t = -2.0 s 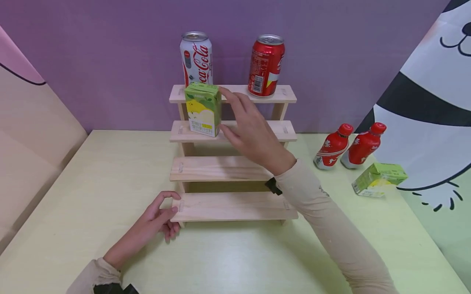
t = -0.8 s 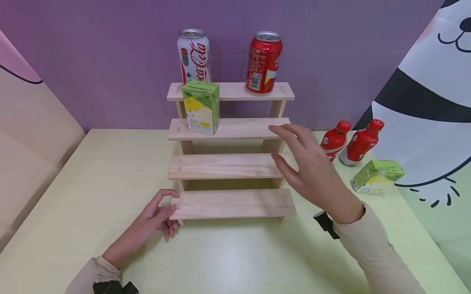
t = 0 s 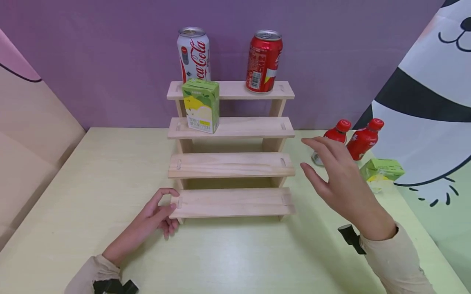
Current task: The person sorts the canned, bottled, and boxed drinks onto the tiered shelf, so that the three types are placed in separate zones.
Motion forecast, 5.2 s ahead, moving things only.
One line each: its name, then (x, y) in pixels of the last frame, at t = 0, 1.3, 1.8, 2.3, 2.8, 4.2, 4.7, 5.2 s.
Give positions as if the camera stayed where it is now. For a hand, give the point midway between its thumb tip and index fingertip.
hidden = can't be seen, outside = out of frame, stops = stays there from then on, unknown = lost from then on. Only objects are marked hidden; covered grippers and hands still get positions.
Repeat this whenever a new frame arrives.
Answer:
green and yellow juice carton: (379, 175) (379, 175) (370, 176) (372, 177) (371, 180) (371, 173) (365, 164) (342, 167)
right hand: (310, 157) (364, 154) (374, 166) (374, 168) (372, 170) (364, 161) (363, 151) (338, 148)

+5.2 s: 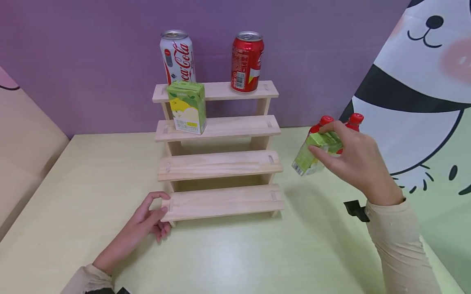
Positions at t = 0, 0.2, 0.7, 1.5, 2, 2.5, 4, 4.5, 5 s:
green and yellow juice carton: (316, 153) (307, 147) (294, 136) (273, 126) (256, 111) (243, 108) (248, 106) stops
right hand: (321, 143) (313, 138) (299, 126) (281, 118) (265, 103) (244, 97) (270, 119) (286, 127) (284, 133)

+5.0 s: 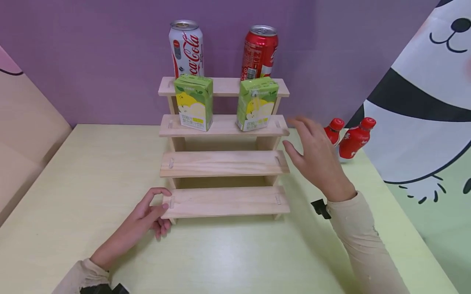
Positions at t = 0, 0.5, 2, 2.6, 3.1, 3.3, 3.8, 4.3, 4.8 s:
small red bottle with white stripes: (330, 135) (330, 135) (330, 135) (323, 139) (322, 140) (325, 141) (329, 136) (306, 131) (313, 126)
right hand: (293, 135) (304, 145) (344, 125) (329, 127) (327, 129) (329, 129) (331, 124) (312, 123) (309, 121)

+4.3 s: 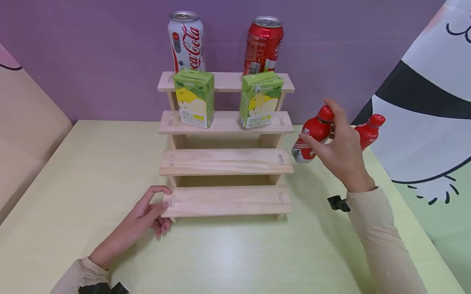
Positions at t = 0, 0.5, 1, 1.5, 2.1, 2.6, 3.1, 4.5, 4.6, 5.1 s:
small red bottle with white stripes: (313, 135) (312, 131) (301, 139) (306, 147) (305, 147) (304, 146) (302, 146) (226, 138) stops
right hand: (318, 121) (315, 119) (305, 128) (311, 134) (310, 134) (309, 133) (309, 133) (229, 125) (228, 125) (235, 130)

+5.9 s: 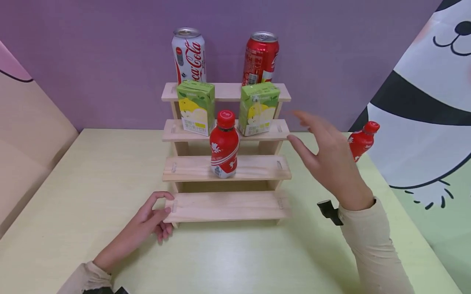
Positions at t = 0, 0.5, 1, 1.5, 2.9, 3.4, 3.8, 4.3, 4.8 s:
small red bottle with red cap: (361, 142) (361, 142) (361, 142) (361, 142) (354, 144) (348, 141) (346, 140) (349, 136) (378, 119)
right hand: (298, 129) (332, 114) (359, 111) (365, 121) (359, 129) (348, 129) (341, 129) (342, 125) (343, 110)

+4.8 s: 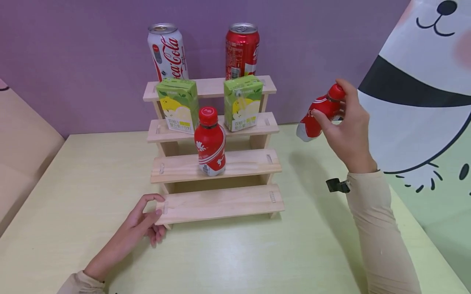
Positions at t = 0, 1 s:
small red bottle with red cap: (321, 113) (273, 129)
right hand: (328, 100) (283, 120)

